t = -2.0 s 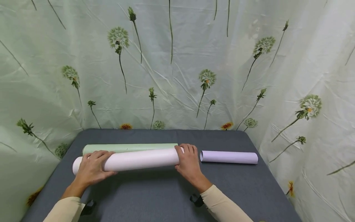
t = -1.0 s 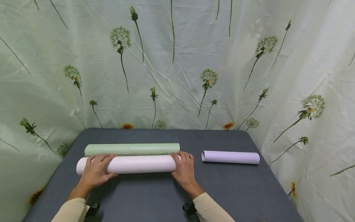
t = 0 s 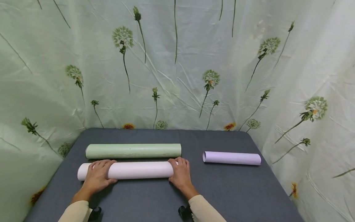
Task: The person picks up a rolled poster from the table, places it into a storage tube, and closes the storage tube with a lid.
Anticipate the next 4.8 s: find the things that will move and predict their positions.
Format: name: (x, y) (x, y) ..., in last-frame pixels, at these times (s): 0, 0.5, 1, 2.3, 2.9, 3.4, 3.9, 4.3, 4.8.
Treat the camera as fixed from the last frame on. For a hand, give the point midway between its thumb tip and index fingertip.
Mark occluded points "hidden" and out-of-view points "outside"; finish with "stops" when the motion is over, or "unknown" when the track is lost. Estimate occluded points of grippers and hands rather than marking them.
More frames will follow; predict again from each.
left hand: (113, 173) (115, 171) (116, 158) (113, 153) stops
right hand: (168, 171) (167, 171) (168, 170) (237, 156) (238, 158) (237, 161) (236, 161) (236, 160) (237, 157)

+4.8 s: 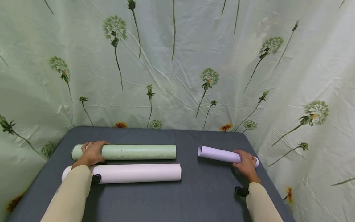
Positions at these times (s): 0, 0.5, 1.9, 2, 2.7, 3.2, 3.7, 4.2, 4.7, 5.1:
light green storage tube: (124, 152) (124, 153) (117, 149) (117, 148) (118, 143) stops
rolled lavender poster: (227, 156) (228, 153) (222, 147) (222, 147) (217, 145) (213, 145) (210, 145) (209, 145) stops
left hand: (103, 154) (102, 155) (96, 150) (96, 149) (96, 146) stops
right hand: (234, 159) (234, 156) (229, 149) (228, 149) (223, 147) (220, 147) (217, 147) (214, 146) (213, 146) (211, 146)

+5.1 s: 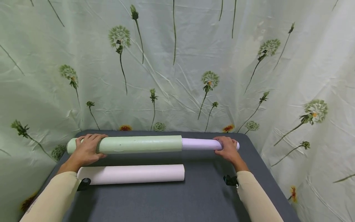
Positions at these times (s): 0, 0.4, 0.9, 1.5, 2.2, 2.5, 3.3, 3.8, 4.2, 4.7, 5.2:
rolled lavender poster: (208, 144) (206, 145) (202, 144) (197, 145) (194, 145) (193, 145) (189, 146) stops
right hand: (214, 146) (210, 146) (207, 145) (202, 146) (198, 147) (197, 146) (192, 147) (187, 147) stops

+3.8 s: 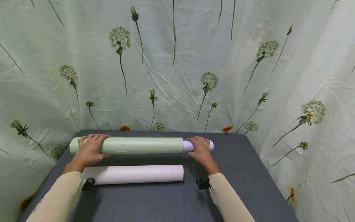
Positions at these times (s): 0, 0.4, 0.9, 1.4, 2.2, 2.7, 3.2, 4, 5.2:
right hand: (186, 148) (183, 148) (182, 148) (183, 146) (209, 143) (207, 149) (205, 150) (201, 149) (192, 147)

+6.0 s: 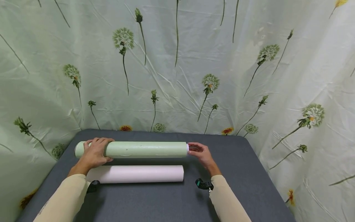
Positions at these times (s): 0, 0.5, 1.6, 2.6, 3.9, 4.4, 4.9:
right hand: (187, 149) (183, 149) (204, 159) (242, 204) unknown

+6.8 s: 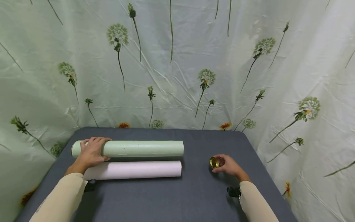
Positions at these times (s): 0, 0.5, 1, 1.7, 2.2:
round gold lid: (215, 163) (208, 156) (203, 153) (198, 150) (194, 146)
right hand: (212, 166) (205, 159) (201, 155) (196, 152) (192, 147)

